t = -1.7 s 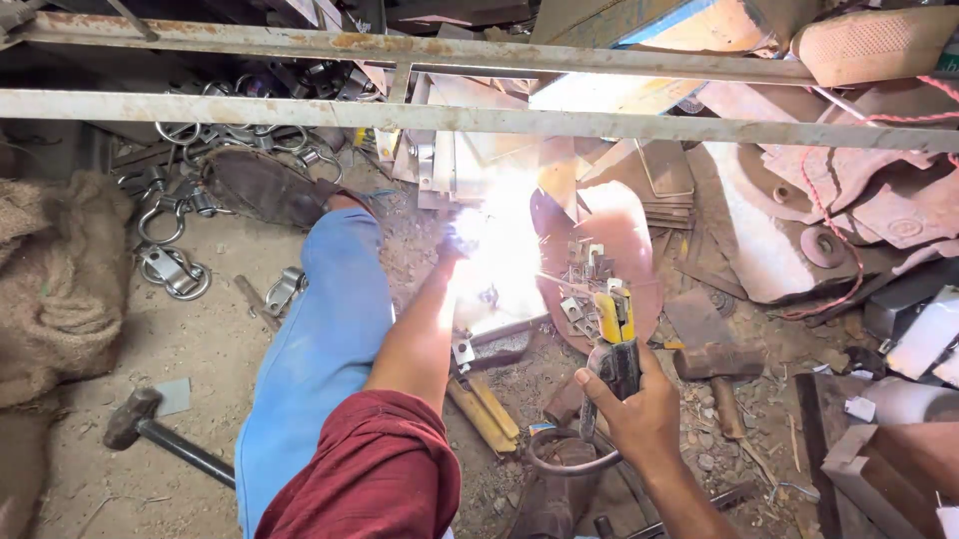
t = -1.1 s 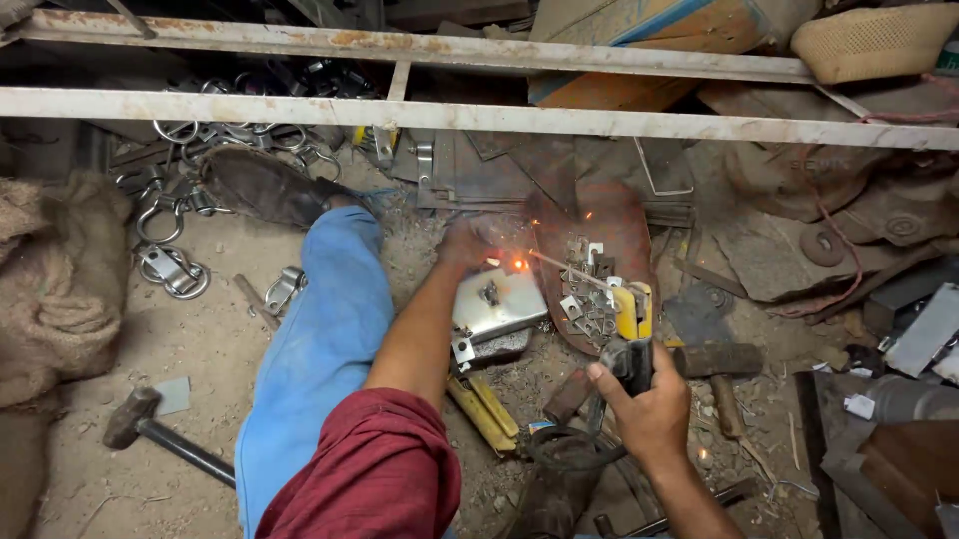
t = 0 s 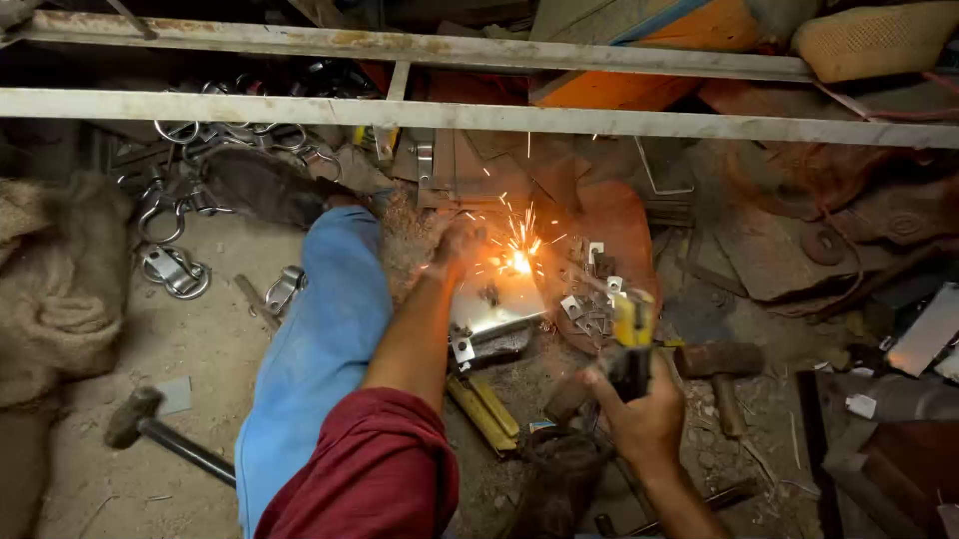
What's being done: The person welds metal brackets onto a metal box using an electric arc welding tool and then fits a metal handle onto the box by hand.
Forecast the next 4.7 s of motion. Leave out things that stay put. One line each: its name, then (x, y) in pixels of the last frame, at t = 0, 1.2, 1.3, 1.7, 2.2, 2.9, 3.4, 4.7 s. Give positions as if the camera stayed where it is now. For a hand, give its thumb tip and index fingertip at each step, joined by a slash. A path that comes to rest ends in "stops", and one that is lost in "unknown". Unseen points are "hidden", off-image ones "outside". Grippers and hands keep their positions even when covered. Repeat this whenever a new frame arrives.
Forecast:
yellow and black welding electrode holder: (631, 350) (533, 383) (536, 380) (534, 373) (540, 371) (537, 369) (535, 368) (541, 374)
left hand: (470, 221)/(474, 212) (546, 416)/(548, 429) (545, 416)/(548, 427) (547, 405)/(545, 420) (553, 403)/(548, 418) (547, 405)/(554, 411) (546, 402)/(554, 403) (551, 406)/(553, 420)
right hand: (590, 373)/(621, 359) (521, 413)/(552, 355) (522, 411)/(552, 350) (524, 400)/(551, 344) (527, 400)/(555, 340) (519, 401)/(548, 345) (515, 404)/(546, 346) (523, 403)/(554, 349)

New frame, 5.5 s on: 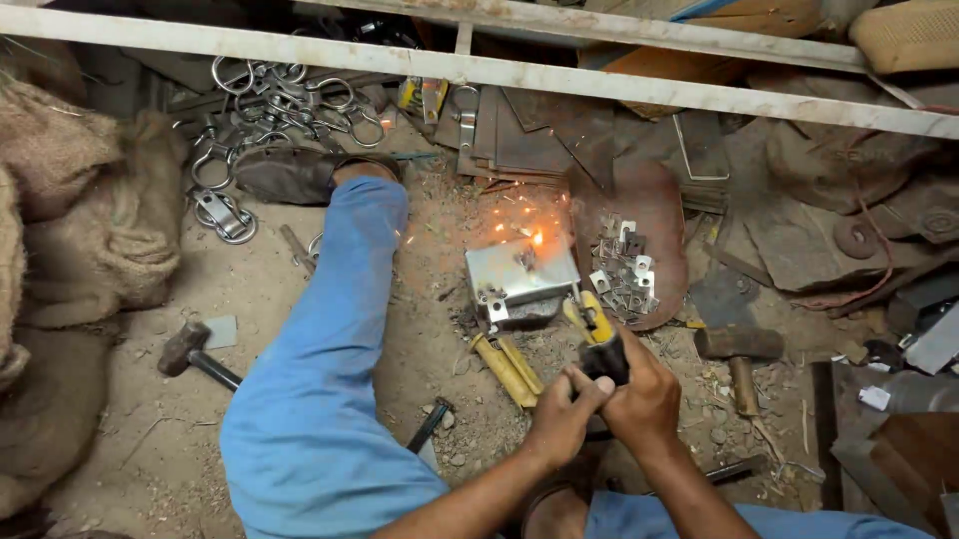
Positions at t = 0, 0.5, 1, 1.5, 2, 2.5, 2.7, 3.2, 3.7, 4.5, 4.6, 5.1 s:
yellow and black welding electrode holder: (599, 347) (600, 340) (599, 338) (620, 346) (614, 344) (614, 345) (615, 346) (611, 346) (613, 343) (648, 340) (652, 340) (682, 335)
left hand: (605, 381)/(596, 388) (605, 381)/(600, 370) (601, 379)/(597, 365) (617, 392)/(608, 374) (613, 391)/(602, 372) (613, 394)/(603, 375) (613, 394)/(603, 385) (610, 391)/(595, 373) (611, 391)/(599, 376) (627, 404)/(603, 347) (629, 405)/(612, 356) (625, 420)/(619, 396)
right hand: (574, 369)/(612, 321) (571, 358)/(603, 318) (567, 360)/(607, 320) (585, 359)/(616, 336) (580, 359)/(611, 336) (579, 365)/(608, 346) (578, 363)/(607, 350) (579, 361)/(604, 342) (581, 363)/(617, 335) (604, 347)/(639, 341) (609, 348)/(643, 340) (640, 342)/(671, 336)

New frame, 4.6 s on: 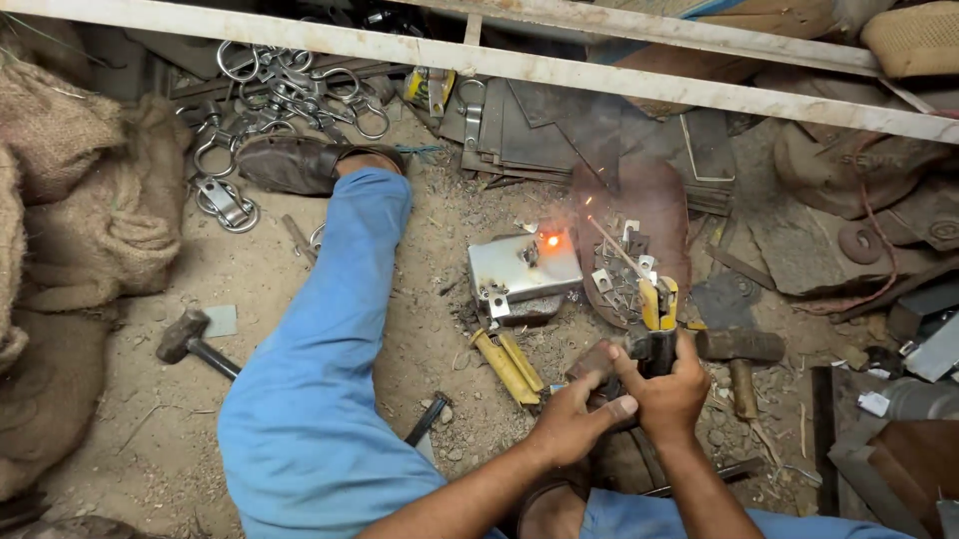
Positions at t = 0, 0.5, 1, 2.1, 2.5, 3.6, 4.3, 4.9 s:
yellow and black welding electrode holder: (656, 340) (687, 335) (637, 339) (684, 334) (678, 335) (663, 340) (643, 352) (643, 354)
left hand: (632, 405)/(615, 355) (628, 420)/(622, 395) (625, 412)/(608, 395) (625, 418)/(620, 403) (624, 416)/(617, 402) outside/(791, 485) outside/(779, 461) (752, 522)/(752, 434)
right hand: (613, 347)/(648, 340) (645, 341)/(676, 337) (599, 353)/(629, 336) (640, 342)/(669, 338) (636, 344)/(661, 337) (659, 368)/(675, 327) (658, 382)/(654, 343) (659, 384)/(655, 347)

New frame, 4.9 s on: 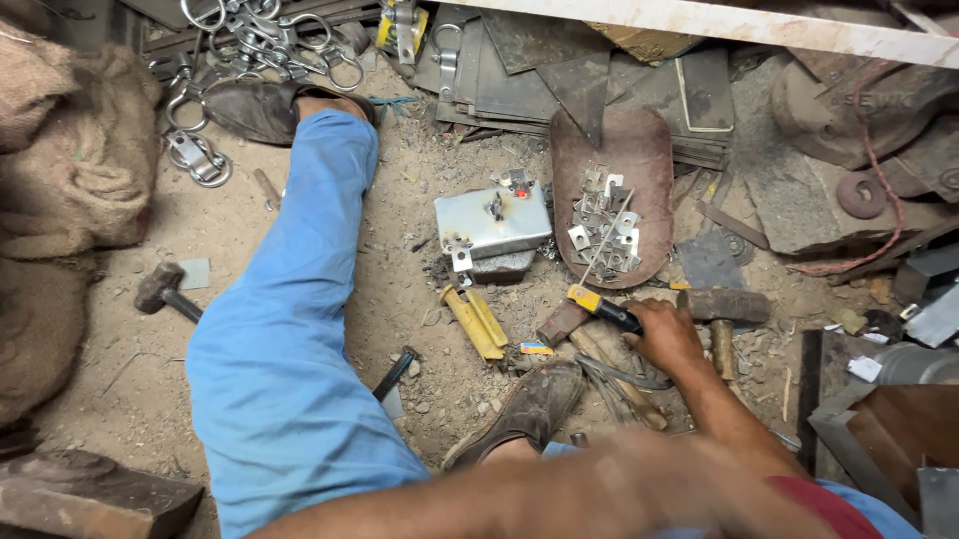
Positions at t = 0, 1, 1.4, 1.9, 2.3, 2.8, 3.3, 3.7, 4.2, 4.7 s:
yellow and black welding electrode holder: (611, 313) (766, 253) (803, 341) (767, 333) (782, 332) (802, 326) (706, 321) (689, 336) (682, 343) (680, 341)
left hand: (642, 462)/(662, 379) (372, 209)/(372, 197) (377, 209)/(378, 197) (379, 214)/(381, 204) (385, 219)/(390, 212) (384, 197)/(381, 184) (405, 205)/(405, 191) (407, 205)/(407, 192) (428, 201)/(426, 199) (419, 194)/(416, 196)
right hand: (626, 342)/(624, 306) (759, 280)/(759, 249) (862, 326)/(799, 329) (773, 310)/(755, 317) (791, 307)/(779, 312) (798, 314)/(783, 313) (722, 314)/(704, 322) (700, 327)/(692, 331) (675, 347)/(677, 352) (696, 340)/(706, 349)

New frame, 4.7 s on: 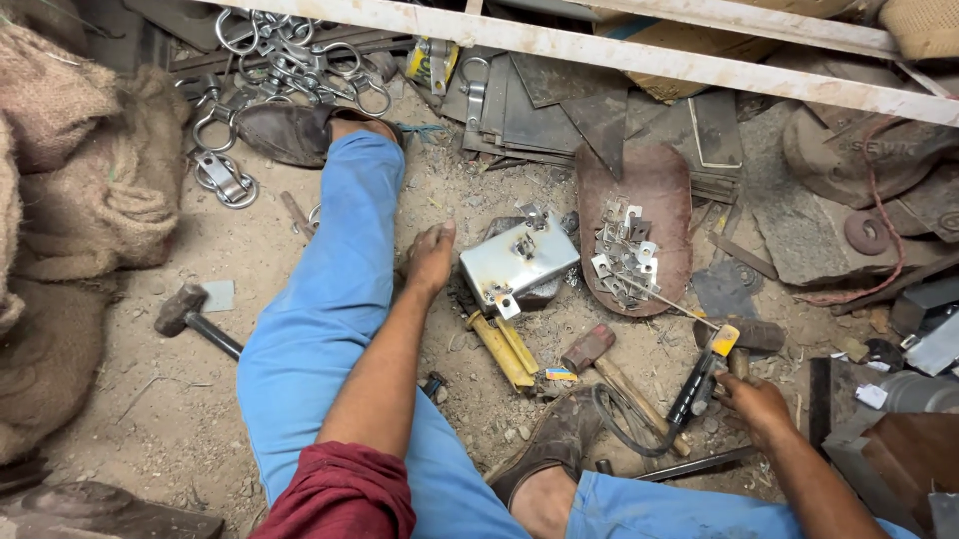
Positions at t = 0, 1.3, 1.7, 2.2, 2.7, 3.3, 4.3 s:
shiny metal box with brackets: (517, 259) (510, 254) (511, 250) (500, 257) (506, 254) (532, 242) (532, 249)
left hand: (449, 223)/(443, 224) (440, 233)/(454, 248) (440, 228)/(452, 240) (430, 251)/(443, 254) (448, 239)/(454, 245) (508, 246)/(504, 246) (518, 259)/(521, 262)
right hand: (720, 375)/(728, 382) (709, 378)/(722, 379) (708, 377)/(716, 378) (706, 377)/(716, 377) (704, 376)/(717, 377) (702, 369)/(713, 364) (701, 364)/(717, 358)

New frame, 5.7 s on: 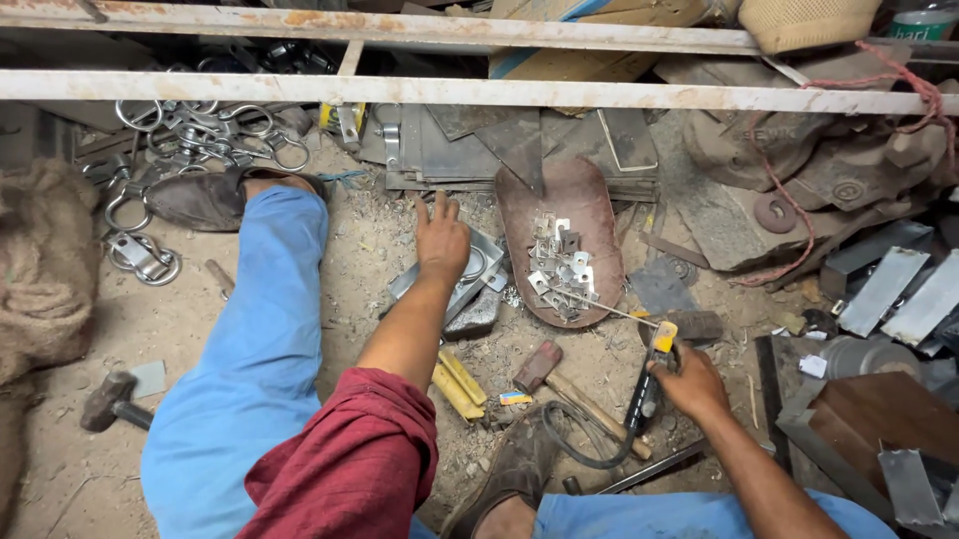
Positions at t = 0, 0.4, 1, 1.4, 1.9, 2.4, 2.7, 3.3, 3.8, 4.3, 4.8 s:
shiny metal box with brackets: (450, 275) (446, 287) (449, 291) (450, 290) (448, 282) (442, 283) (450, 287) (455, 294) stops
left hand: (459, 234)/(455, 233) (446, 255)/(442, 258) (446, 258)/(441, 262) (455, 253)/(467, 231) (424, 312)/(426, 293) (426, 346)/(419, 321) (466, 348)/(441, 318) (443, 261)/(445, 236) (432, 255)/(433, 265) (435, 252)/(436, 265) (453, 261)/(443, 263)

